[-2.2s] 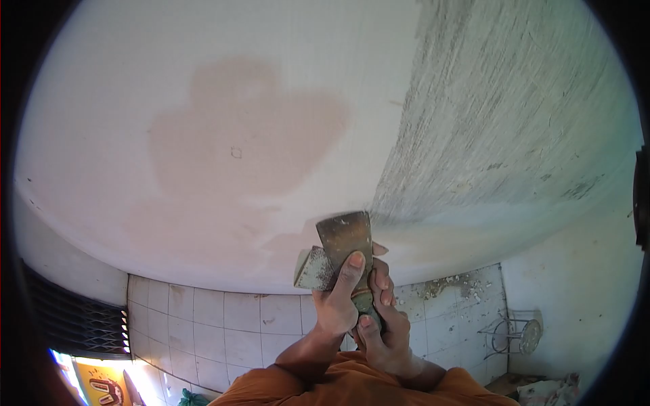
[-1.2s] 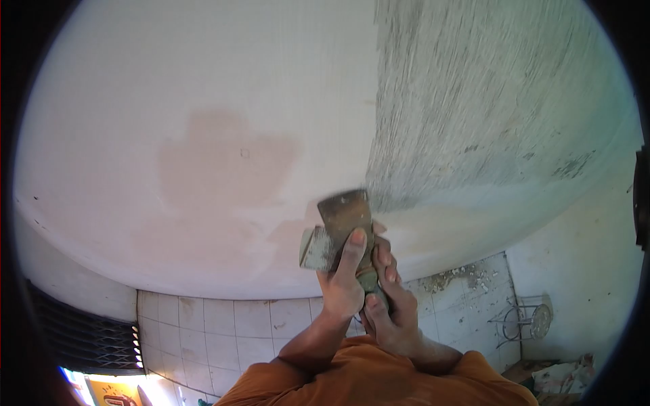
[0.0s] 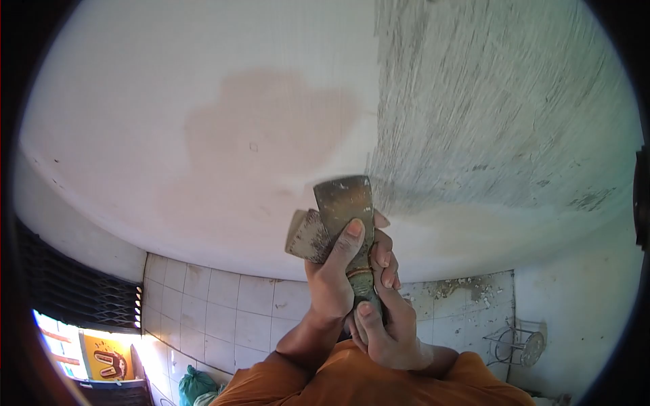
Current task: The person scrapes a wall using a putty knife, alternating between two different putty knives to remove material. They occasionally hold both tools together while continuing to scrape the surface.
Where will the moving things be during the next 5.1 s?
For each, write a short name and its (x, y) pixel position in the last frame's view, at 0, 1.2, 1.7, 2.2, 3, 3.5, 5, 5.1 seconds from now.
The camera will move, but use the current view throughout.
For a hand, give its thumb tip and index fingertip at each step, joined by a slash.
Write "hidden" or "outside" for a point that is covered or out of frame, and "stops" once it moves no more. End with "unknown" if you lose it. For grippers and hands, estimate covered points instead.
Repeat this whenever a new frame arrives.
long rusty putty knife: (351, 233) (353, 213) (354, 209) (355, 225) (356, 226) (356, 228) (350, 363) (343, 360)
short plaster-stained putty knife: (310, 239) (302, 217) (299, 213) (313, 231) (310, 229) (315, 236) (329, 369) (319, 369)
left hand: (352, 215)/(379, 216) (348, 198)/(376, 198) (351, 185)/(383, 198) (356, 200)/(380, 212) (356, 201)/(383, 208) (361, 207)/(383, 211) (335, 378)/(342, 372) (324, 375)/(333, 368)
right hand: (359, 307)/(354, 275) (357, 287)/(351, 265) (365, 288)/(355, 258) (367, 288)/(355, 263) (361, 299)/(357, 263) (366, 299)/(363, 258) (391, 373)/(401, 367) (395, 371)/(402, 367)

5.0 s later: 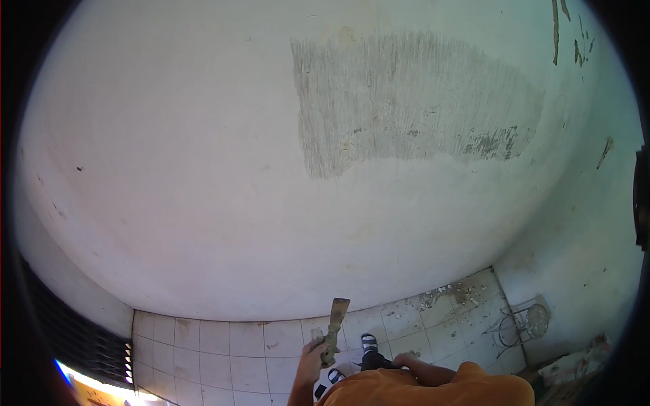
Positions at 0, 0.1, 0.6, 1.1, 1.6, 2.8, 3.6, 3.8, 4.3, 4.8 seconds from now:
long rusty putty knife: (334, 327) (326, 319) (278, 237) (304, 213) (280, 142) (282, 117) (280, 106) (287, 120) (282, 121) (280, 113)
short plaster-stained putty knife: (318, 337) (307, 331) (264, 264) (278, 227) (277, 212) (271, 192) (266, 184) (272, 187) (269, 189) (263, 185)
left hand: (324, 343)/(330, 340) (313, 335)/(319, 331) (283, 264)/(280, 254) (300, 223)/(291, 216) (301, 209)/(294, 200) (295, 183)/(283, 180) (292, 177)/(284, 173) (294, 182)/(287, 176) (285, 188)/(283, 178) (283, 180)/(287, 177)
right hand: (389, 365)/(398, 360) (393, 365)/(400, 362) (389, 335)/(388, 336) (289, 187)/(290, 179) (275, 187)/(297, 175) (272, 159)/(292, 156) (274, 149)/(290, 147) (279, 158)/(295, 155) (275, 158)/(291, 153) (270, 155)/(287, 152)

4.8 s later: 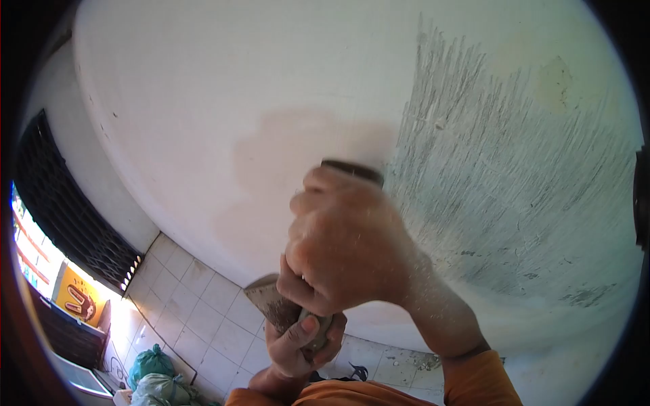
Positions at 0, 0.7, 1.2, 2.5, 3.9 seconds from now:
long rusty putty knife: (352, 172) (353, 126) (354, 154) (344, 109) (361, 93)
short plaster-stained putty knife: (271, 300) (252, 282) (262, 293) (242, 274) (249, 256)
left hand: (301, 317)/(321, 288) (281, 305)/(313, 267) (296, 314)/(305, 261) (276, 302)/(310, 274) (275, 283)/(315, 264)
right hand: (298, 261)/(332, 264) (268, 238)/(316, 232) (293, 245)/(332, 244) (276, 225)/(317, 227) (277, 202)/(319, 206)

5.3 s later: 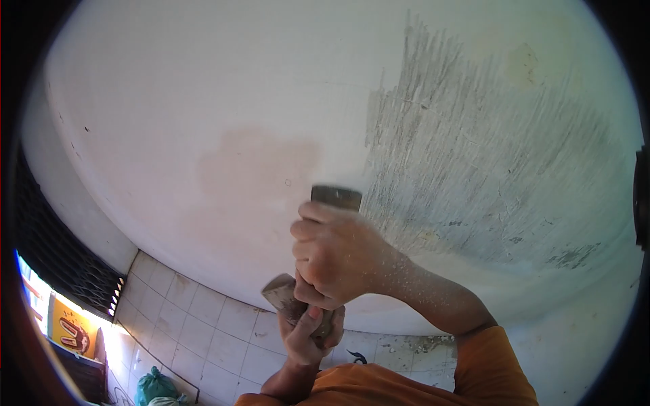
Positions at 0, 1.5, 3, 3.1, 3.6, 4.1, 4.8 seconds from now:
long rusty putty knife: (335, 202) (343, 211) (325, 178) (326, 193) (328, 165) (326, 163) (331, 192)
short plaster-stained putty knife: (284, 296) (285, 300) (261, 289) (267, 293) (257, 283) (254, 281) (268, 285)
left hand: (312, 304)/(317, 283) (311, 317)/(313, 290) (292, 308)/(303, 277) (296, 313)/(304, 280) (293, 306)/(300, 272) (289, 308)/(298, 269) (296, 307)/(308, 283)
right hand: (305, 273)/(329, 266) (307, 290)/(325, 274) (288, 271)/(317, 260) (289, 275)/(314, 264) (288, 266)/(315, 250) (287, 268)/(316, 254) (293, 267)/(320, 255)

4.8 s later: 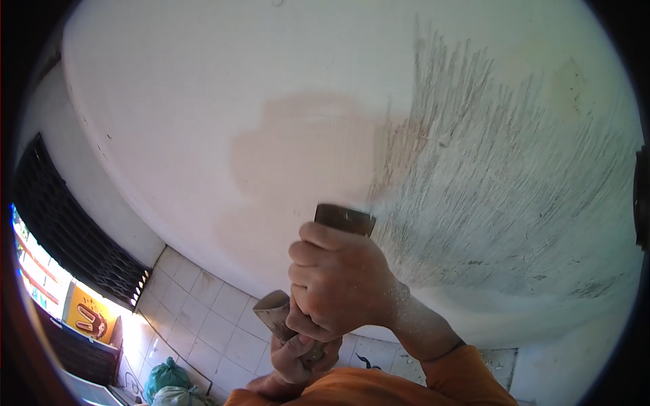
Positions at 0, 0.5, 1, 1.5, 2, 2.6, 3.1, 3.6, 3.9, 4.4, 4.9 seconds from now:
long rusty putty knife: (343, 223) (344, 191) (348, 324) (325, 292) (324, 301) (354, 265) (358, 255) (355, 262) (358, 256) (364, 255) (357, 260)
short plaster-stained putty knife: (274, 313) (263, 306) (310, 347) (296, 328) (272, 334) (297, 336) stops
left hand: (298, 338)/(315, 312) (295, 331)/(304, 287) (320, 353)/(323, 351) (309, 335)/(313, 330) (292, 346)/(291, 344) (327, 347)/(325, 327) (333, 339)/(331, 323) (328, 344)/(331, 328) (330, 344)/(331, 327) (335, 342)/(336, 323) (329, 342)/(330, 329)
right hand: (297, 301)/(327, 290) (298, 299)/(324, 286) (319, 341)/(331, 342) (304, 323)/(317, 318) (287, 328)/(302, 328) (317, 320)/(337, 319) (318, 323)/(340, 318) (318, 323)/(340, 319) (318, 320)/(340, 318) (321, 322)/(343, 317) (323, 324)/(338, 316)

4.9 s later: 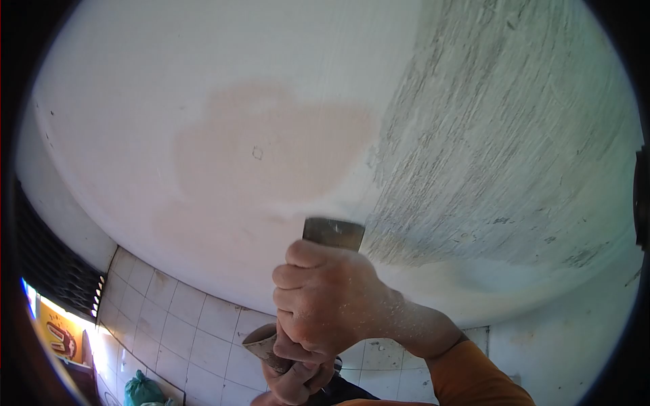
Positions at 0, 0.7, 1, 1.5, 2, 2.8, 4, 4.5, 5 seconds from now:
long rusty putty knife: (333, 236) (320, 242) (313, 243) (310, 230) (307, 227) (313, 194) (317, 220) (317, 207) (321, 197)
short plaster-stained putty knife: (265, 346) (259, 339) (252, 342) (247, 342) (244, 341) (231, 339) (248, 343) (242, 341) (240, 341)
left hand: (310, 352)/(307, 333) (304, 353)/(300, 323) (295, 359)/(289, 326) (291, 358)/(284, 318) (291, 356)/(284, 320) (284, 358)/(281, 312) (294, 359)/(289, 319) (290, 358)/(280, 309) (292, 362)/(292, 318)
right hand: (298, 330)/(319, 316) (288, 322)/(307, 313) (278, 328)/(308, 317) (272, 322)/(301, 314) (270, 321)/(301, 314) (271, 320)/(298, 308) (268, 330)/(302, 315) (268, 313)/(306, 309) (261, 323)/(303, 309)

